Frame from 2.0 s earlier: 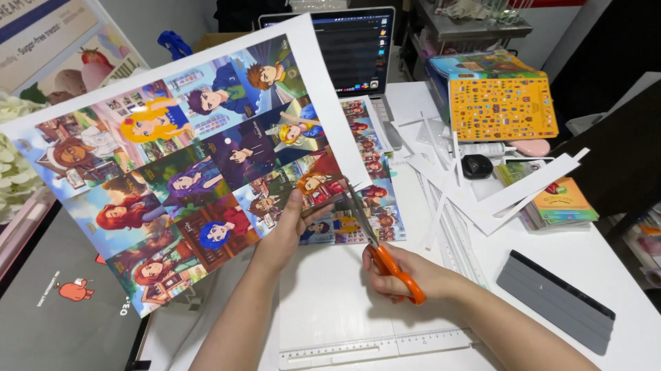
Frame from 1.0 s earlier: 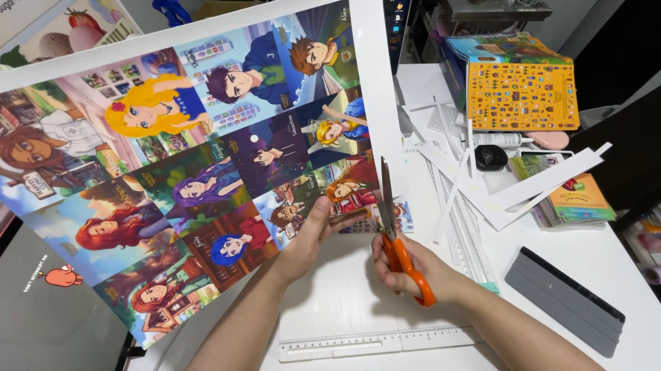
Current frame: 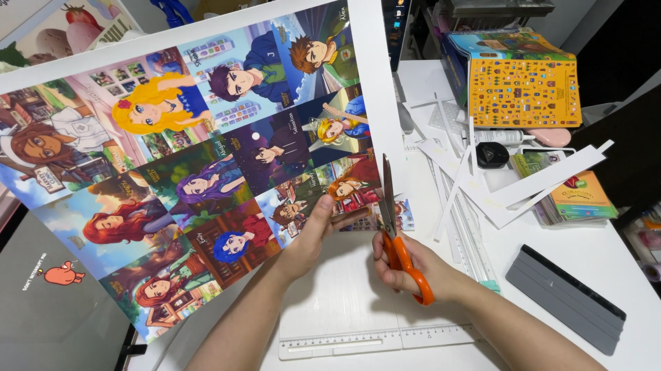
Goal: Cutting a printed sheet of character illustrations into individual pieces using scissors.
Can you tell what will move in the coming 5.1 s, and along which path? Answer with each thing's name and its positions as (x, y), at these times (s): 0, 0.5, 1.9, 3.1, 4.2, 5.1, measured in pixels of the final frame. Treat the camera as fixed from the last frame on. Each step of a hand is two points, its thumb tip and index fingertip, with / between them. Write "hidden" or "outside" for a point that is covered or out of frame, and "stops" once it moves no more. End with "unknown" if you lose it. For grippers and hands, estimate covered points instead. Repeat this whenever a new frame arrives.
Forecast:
printed sheet of character illustrations: (215, 163) (214, 160) (210, 159) (211, 162) (219, 158) (238, 161)
orange-handled scissors: (396, 238) (394, 238) (393, 236) (392, 234) (391, 231) (395, 224)
left hand: (326, 197)/(367, 197) (327, 197)/(365, 194) (329, 198)/(352, 190) (328, 207)/(361, 195) (327, 203)/(359, 198) (339, 202)/(376, 220)
right hand: (380, 278)/(378, 261) (379, 277)/(378, 260) (379, 275)/(385, 260) (371, 277)/(379, 260) (369, 271)/(381, 256) (372, 253)/(387, 249)

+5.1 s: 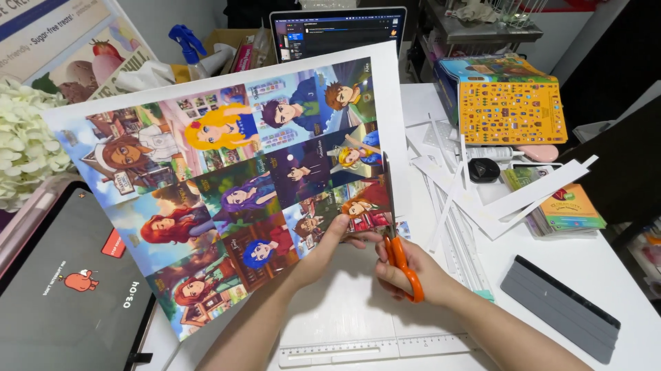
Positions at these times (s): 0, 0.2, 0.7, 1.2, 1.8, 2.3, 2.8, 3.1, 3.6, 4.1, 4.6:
printed sheet of character illustrations: (248, 177) (250, 180) (249, 181) (253, 182) (268, 174) (281, 180) (281, 182) (281, 183) (280, 182) (339, 142) (318, 142)
orange-handled scissors: (397, 239) (398, 238) (399, 237) (396, 238) (401, 234) (407, 231) (406, 231) (407, 230) (408, 230) (437, 228) (430, 205)
left hand: (343, 217)/(378, 235) (347, 220)/(383, 246) (349, 219)/(385, 249) (348, 218)/(384, 251) (349, 219)/(372, 249) (357, 228)/(366, 256) (358, 228)/(366, 258) (360, 229)/(360, 266) (362, 230)/(357, 264) (227, 176)/(257, 153) (269, 174)/(262, 166)
right hand: (375, 267)/(389, 264) (377, 265)/(389, 262) (375, 265)/(370, 257) (373, 265)/(382, 260) (375, 258)/(385, 254) (377, 253)/(377, 247) (376, 252)/(383, 250) (376, 251)/(384, 252) (377, 251)/(379, 249) (403, 231)/(412, 225) (409, 227)/(410, 229)

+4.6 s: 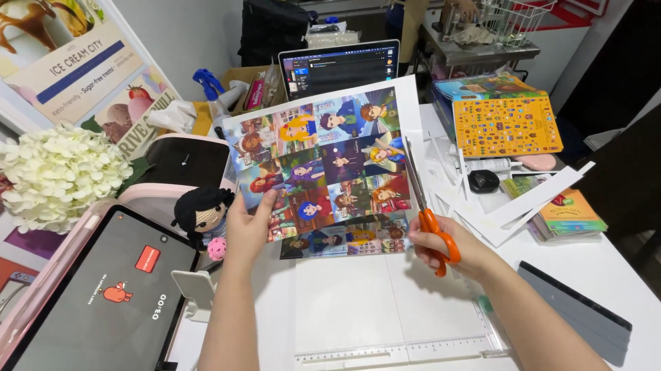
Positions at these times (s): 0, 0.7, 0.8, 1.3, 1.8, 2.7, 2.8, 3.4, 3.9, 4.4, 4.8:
printed sheet of character illustrations: (322, 163) (351, 179) (353, 179) (353, 180) (352, 181) (353, 180) (352, 180) (352, 181) (351, 181) (350, 180) (357, 188)
orange-handled scissors: (427, 214) (453, 209) (454, 209) (456, 216) (456, 217) (453, 224) (454, 225) (453, 230) (451, 234) (453, 235) (459, 231)
left hand: (280, 192)/(274, 186) (300, 198)/(293, 195) (301, 199)/(294, 197) (302, 205)/(295, 196) (301, 206)/(294, 195) (302, 207)/(294, 196) (301, 207)/(294, 196) (300, 206)/(293, 195) (300, 206)/(294, 194) (301, 205)/(296, 193) (304, 210)/(300, 197)
right hand: (409, 236)/(410, 238) (426, 239)/(422, 217) (427, 239)/(422, 213) (433, 245)/(422, 211) (425, 241)/(421, 213) (421, 236)/(422, 215) (420, 236)/(422, 215) (421, 238)/(422, 216) (416, 239)/(421, 219) (416, 239)/(419, 219) (410, 233)/(413, 202)

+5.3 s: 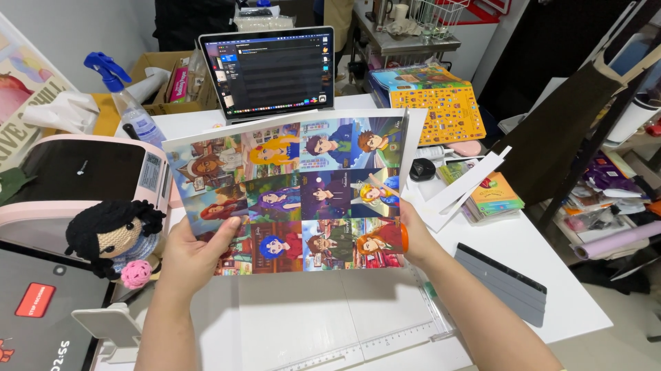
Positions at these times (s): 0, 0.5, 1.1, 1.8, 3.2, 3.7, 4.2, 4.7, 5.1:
printed sheet of character illustrations: (297, 194) (296, 194) (314, 262) (296, 158) (180, 157) (184, 165) (185, 167) stops
orange-handled scissors: (403, 227) (403, 232) (415, 191) (413, 199) (349, 266) (346, 265) stops
left hand: (239, 223)/(234, 211) (240, 220)/(234, 209) (252, 257)/(250, 230) (354, 281)/(334, 279) (295, 242)/(295, 232) (309, 252)/(303, 235) (308, 250)/(302, 233) (299, 252)/(301, 233) (312, 259)/(301, 235)
right hand: (354, 241)/(359, 203) (357, 241)/(359, 205) (398, 227)/(394, 206) (371, 217)/(382, 198) (335, 311)/(328, 286) (335, 314)/(325, 289) (334, 310)/(331, 287) (329, 313)/(333, 288) (326, 313)/(332, 290)

